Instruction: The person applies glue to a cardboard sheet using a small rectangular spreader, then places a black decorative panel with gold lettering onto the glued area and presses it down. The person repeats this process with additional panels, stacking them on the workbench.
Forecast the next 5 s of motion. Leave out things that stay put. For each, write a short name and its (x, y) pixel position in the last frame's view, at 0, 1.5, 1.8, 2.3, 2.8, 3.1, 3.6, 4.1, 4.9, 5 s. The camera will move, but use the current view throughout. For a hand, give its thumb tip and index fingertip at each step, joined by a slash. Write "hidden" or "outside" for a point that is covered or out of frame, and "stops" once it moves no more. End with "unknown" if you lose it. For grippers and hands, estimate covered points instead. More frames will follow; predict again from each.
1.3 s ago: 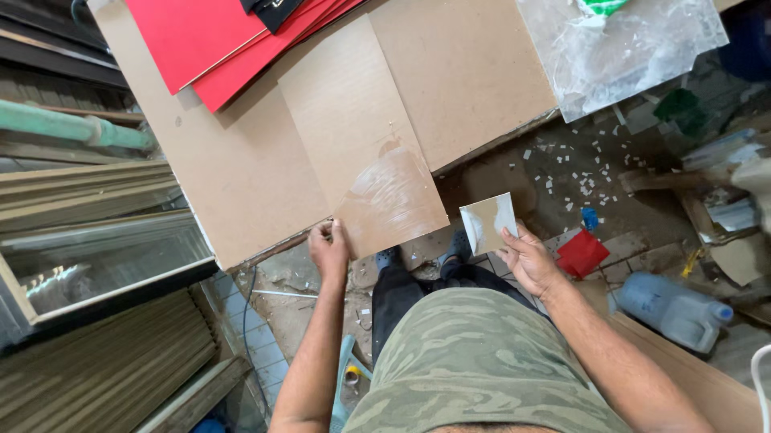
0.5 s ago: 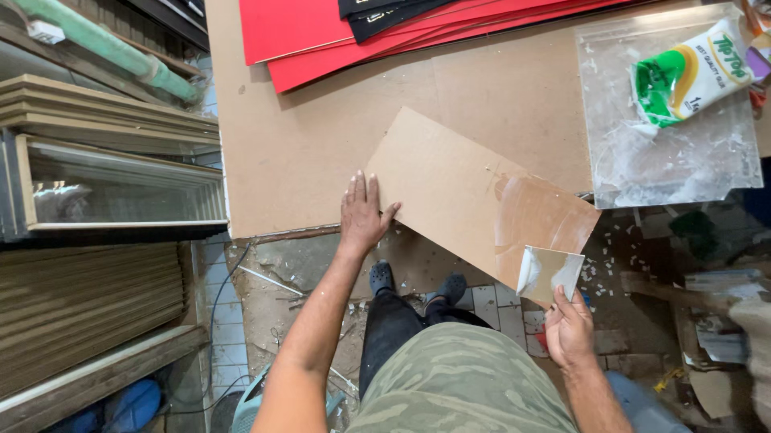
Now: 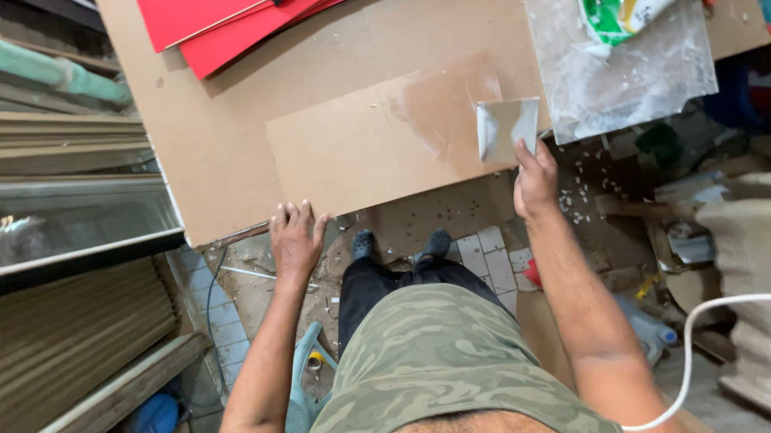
brown cardboard sheet: (388, 140) (402, 145) (397, 141) (396, 150) (400, 148) (409, 152) (414, 143) (405, 137) (420, 162) (402, 142)
small rectangular glue spreader: (507, 130) (441, 112) (305, 216) (355, 225) (452, 233) (412, 227) (381, 227) (329, 236) (512, 198) (499, 159)
left hand: (324, 219)/(306, 211) (301, 181)/(294, 137) (300, 178)/(293, 136) (296, 179)/(286, 137) (354, 203)/(342, 205) (356, 180)/(360, 145) (341, 168)/(360, 144) (334, 168)/(356, 145) (336, 219)/(302, 165) (327, 218)/(285, 170)
right hand: (520, 147)/(516, 133) (438, 124)/(442, 129) (321, 226)/(316, 219) (364, 237)/(364, 228) (453, 251)/(456, 240) (414, 246)/(410, 228) (383, 243)/(387, 236) (342, 249)/(342, 242) (528, 214)/(523, 203) (517, 171)/(511, 161)

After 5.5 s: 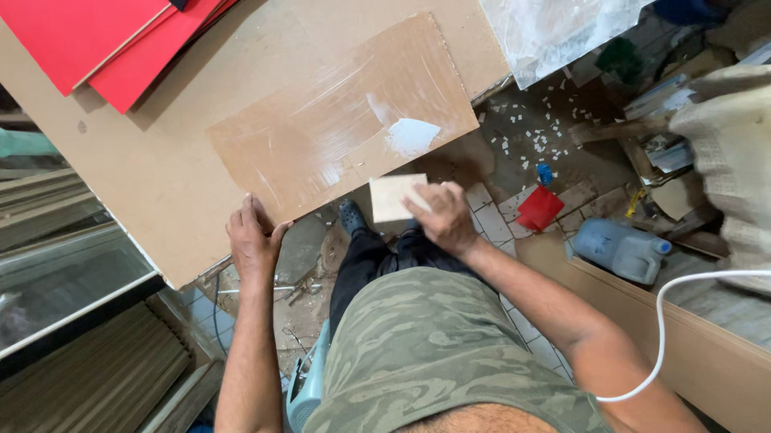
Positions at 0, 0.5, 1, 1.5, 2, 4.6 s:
brown cardboard sheet: (343, 120) (339, 121) (337, 119) (313, 126) (319, 120) (297, 95)
small rectangular glue spreader: (398, 197) (340, 177) (458, 107) (512, 85) outside outside
left hand: (291, 227)/(247, 196) (291, 226)/(245, 194) (288, 226)/(246, 196) (285, 172)/(254, 159) (349, 156)/(340, 157) (399, 125)/(425, 44)
right hand: (423, 203)/(407, 195) (359, 197)/(348, 189) (469, 106)/(482, 102) (533, 89)/(520, 90) (625, 4)/(625, 5) (570, 79)/(525, 72)

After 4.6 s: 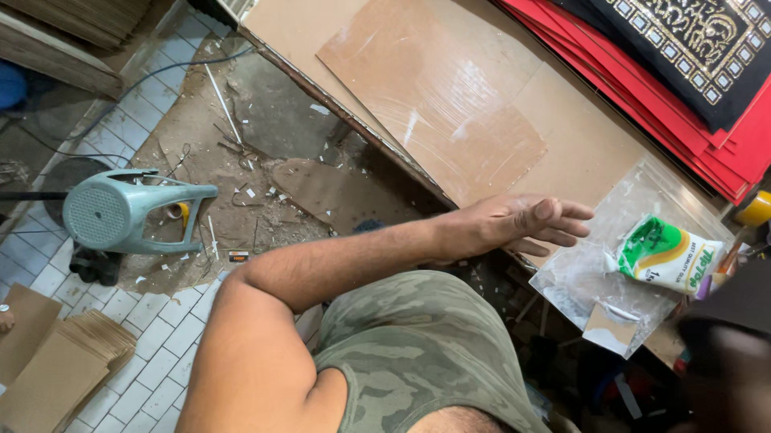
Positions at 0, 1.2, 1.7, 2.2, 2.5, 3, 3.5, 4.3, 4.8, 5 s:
black panel with gold lettering: (729, 349) (349, 353) (374, 308) (333, 252) (364, 234) (408, 135) (423, 109) stops
left hand: (549, 212)/(587, 208) (378, 310)/(391, 288) (277, 354)/(309, 383) (199, 199)/(186, 202) (277, 134)/(253, 71) outside outside outside outside outside
right hand: (645, 322)/(645, 290) (325, 401)/(374, 367) (415, 294)/(420, 285) (479, 291)/(484, 282) (505, 291)/(510, 289) (531, 212)/(534, 211) (548, 156)/(547, 161) (559, 157)/(563, 158) (561, 162)/(559, 167) (560, 164)/(558, 170)

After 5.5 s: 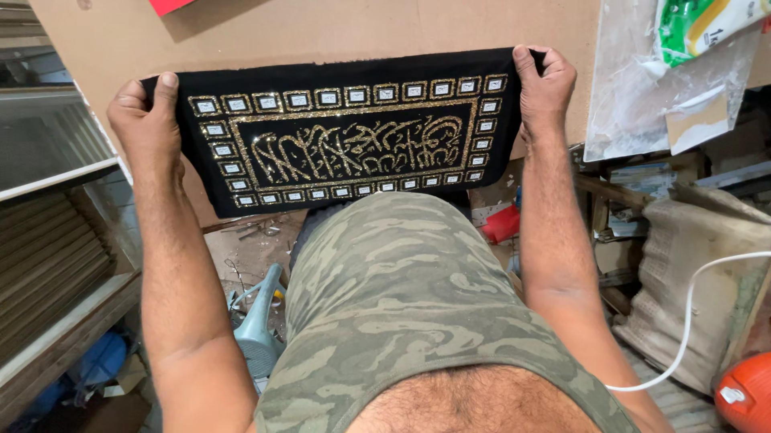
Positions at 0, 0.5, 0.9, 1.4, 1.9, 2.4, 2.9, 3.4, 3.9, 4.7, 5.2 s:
black panel with gold lettering: (354, 142) (356, 140) (354, 132) (331, 91) (259, 91) (226, 109) (214, 128) (257, 147) (280, 147) (266, 188) (261, 200)
left hand: (170, 76)/(172, 87) (177, 73)/(184, 80) (181, 97)/(196, 105) (130, 123)/(161, 107) (125, 195)/(106, 173) (102, 240)/(112, 224) (98, 275)/(113, 258) (16, 253)/(73, 222) (53, 220)/(113, 191) (53, 239)/(60, 209) (29, 259)/(34, 228)
right hand: (518, 51)/(519, 55) (516, 41)/(517, 48) (511, 68)/(504, 67) (510, 31)/(496, 24) (462, 19)/outside outside outside outside (447, 8)/outside (468, 9)/(435, 21) (466, 33)/(475, 21)

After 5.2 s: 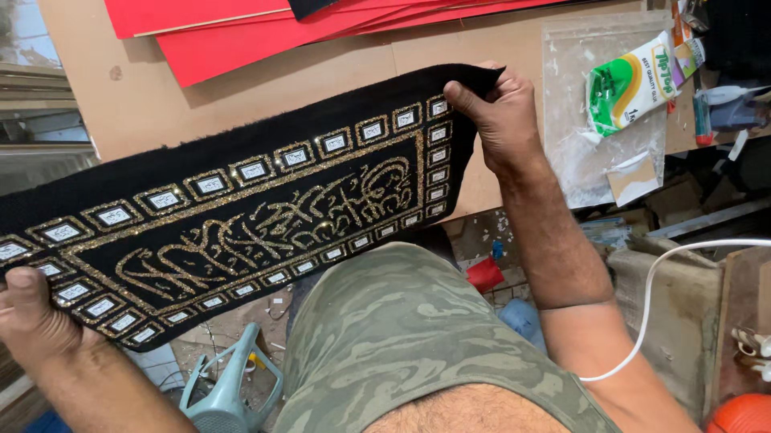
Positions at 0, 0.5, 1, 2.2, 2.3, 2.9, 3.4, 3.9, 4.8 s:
black panel with gold lettering: (271, 223) (274, 199) (294, 191) (311, 168) (312, 163) (343, 149) (340, 140) (390, 111) (374, 121)
left hand: (33, 275)/(39, 248) (8, 255)/(15, 223) (20, 241)/(31, 207) (18, 213)/(53, 192) (14, 196)/(49, 178) (130, 151)/(167, 131) (134, 118)/(194, 81) (175, 86)/(211, 80) (308, 145)/(263, 105)
right hand: (452, 90)/(458, 82) (464, 60)/(463, 57) (497, 51)/(482, 53) (537, 53)/(488, 63) (514, 73)/(483, 80) (503, 95)/(485, 97) (504, 90)/(484, 90) (548, 83)/(528, 82) (454, 129)/(481, 93)

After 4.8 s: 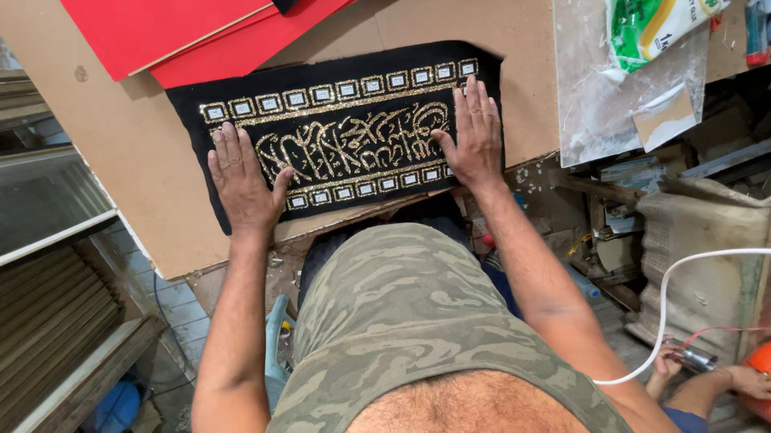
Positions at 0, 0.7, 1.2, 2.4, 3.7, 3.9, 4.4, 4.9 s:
black panel with gold lettering: (349, 138) (360, 145) (360, 145) (362, 154) (423, 37) outside hidden hidden
left hand: (289, 167)/(240, 134) (386, 178)/(350, 126) (289, 172)/(231, 137) (281, 196)/(225, 168) (374, 126)/(376, 125) outside unknown
right hand: (436, 132)/(463, 88) (416, 142)/(451, 95) (405, 136)/(438, 95) (437, 119)/(476, 67) (551, 257)/(557, 252) (547, 270)/(548, 270) (534, 296)/(530, 301) (658, 204)/(649, 203)

